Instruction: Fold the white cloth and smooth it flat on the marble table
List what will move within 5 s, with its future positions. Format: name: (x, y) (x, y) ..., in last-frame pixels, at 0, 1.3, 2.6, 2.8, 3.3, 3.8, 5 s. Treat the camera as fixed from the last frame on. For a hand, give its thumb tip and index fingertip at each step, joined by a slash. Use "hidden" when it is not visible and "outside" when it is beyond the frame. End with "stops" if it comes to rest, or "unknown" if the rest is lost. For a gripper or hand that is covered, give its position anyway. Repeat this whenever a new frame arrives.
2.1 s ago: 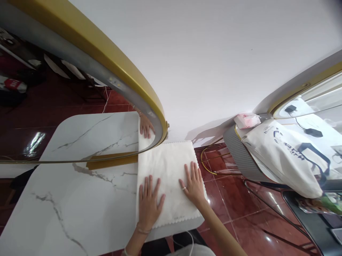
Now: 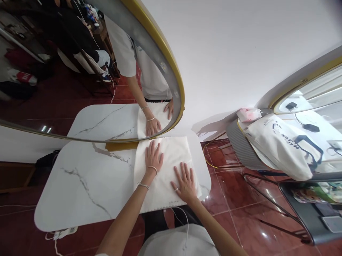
white cloth: (166, 173) (119, 181) (95, 186) (96, 183) (96, 170) (95, 168) (88, 164)
left hand: (162, 153)/(159, 143) (136, 158)/(137, 147) (99, 161)/(101, 151) (93, 159)/(92, 150) (95, 154)/(98, 144) (98, 157)/(98, 144) (83, 170)/(79, 159)
right hand: (173, 182)/(175, 167) (117, 208)/(118, 186) (104, 180)/(106, 166) (104, 162)/(106, 150) (102, 149)/(108, 141) (102, 150)/(107, 142) (87, 179)/(89, 164)

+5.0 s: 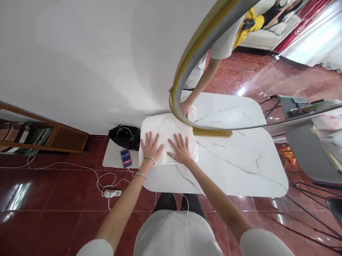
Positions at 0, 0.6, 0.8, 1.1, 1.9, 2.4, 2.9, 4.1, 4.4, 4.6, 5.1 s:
white cloth: (168, 140) (179, 169) (181, 167) (177, 160) (189, 165) (210, 161) (290, 101) (306, 62) (308, 54) (265, 78) outside
left hand: (163, 145)/(159, 135) (173, 177)/(170, 165) (174, 176)/(173, 164) (169, 164)/(169, 153) (167, 146)/(161, 141) (196, 145)/(195, 145) unknown
right hand: (169, 153)/(169, 140) (179, 199)/(178, 181) (181, 194)/(180, 180) (174, 185)/(174, 171) (190, 187)/(187, 179) unknown

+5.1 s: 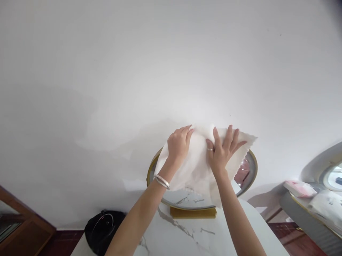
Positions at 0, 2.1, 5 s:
white cloth: (199, 160) (191, 190) (218, 161)
left hand: (190, 131)/(191, 128) (178, 186)/(174, 181) (202, 158)/(204, 148)

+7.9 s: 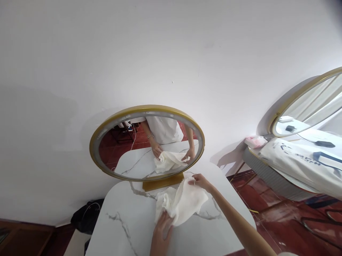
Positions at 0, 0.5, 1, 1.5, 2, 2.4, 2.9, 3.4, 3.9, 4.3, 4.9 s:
white cloth: (181, 201) (176, 207) (184, 211) (207, 200) (229, 205) (230, 207) (226, 199) (223, 180) (235, 218) (233, 199) (237, 221)
right hand: (188, 183)/(193, 185) (193, 193)/(195, 196) (213, 203)/(212, 202) (244, 180)/(239, 180) (262, 178)/(258, 178) (267, 182)/(264, 182) (258, 168)/(257, 167) (264, 164)/(264, 162) (271, 181)/(271, 180) (289, 187)/(283, 177) (244, 173)/(243, 169)

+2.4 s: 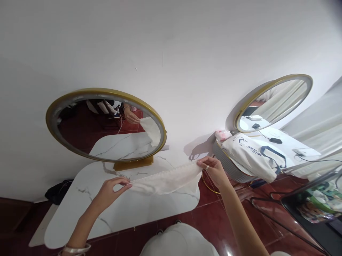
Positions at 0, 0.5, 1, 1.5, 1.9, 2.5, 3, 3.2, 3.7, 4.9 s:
white cloth: (168, 180) (165, 175) (166, 160) (165, 186) (166, 173) (177, 192) (174, 183) (174, 183) (170, 173) (170, 171)
left hand: (133, 184)/(129, 188) (130, 168)/(128, 169) (130, 159)/(129, 160) (128, 169)/(127, 171) (127, 176)/(126, 177) (147, 169)/(150, 172) (159, 171)/(157, 164) (165, 170)/(161, 162) (165, 155)/(159, 152) (161, 162)/(159, 156)
right hand: (198, 163)/(199, 164) (196, 153)/(198, 153) (199, 149)/(202, 148) (199, 162)/(202, 161) (208, 166)/(208, 159) (194, 158)/(196, 156) (184, 159)/(186, 153) (176, 169)/(175, 161) (170, 156)/(171, 150) (169, 158)/(171, 151)

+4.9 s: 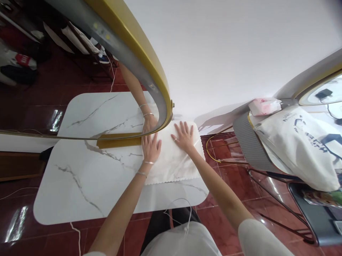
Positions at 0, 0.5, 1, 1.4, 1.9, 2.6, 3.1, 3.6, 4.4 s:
white cloth: (172, 152) (175, 152) (176, 165) (175, 159) (168, 174) (158, 178) (137, 180) (133, 176) (100, 183)
left hand: (161, 140)/(158, 132) (165, 153)/(164, 143) (170, 180)/(166, 165) (169, 174)/(165, 159) (160, 187)/(156, 174) (146, 154)/(151, 145) (135, 155)/(132, 143) (154, 152)/(155, 141) (130, 159)/(135, 148)
right hand: (172, 135)/(175, 124) (181, 140)/(185, 130) (186, 171)/(191, 157) (185, 166)/(190, 153) (170, 187)/(171, 173) (164, 188)/(165, 174) (140, 193)/(141, 176) (132, 190)/(137, 173) (92, 208)/(98, 187)

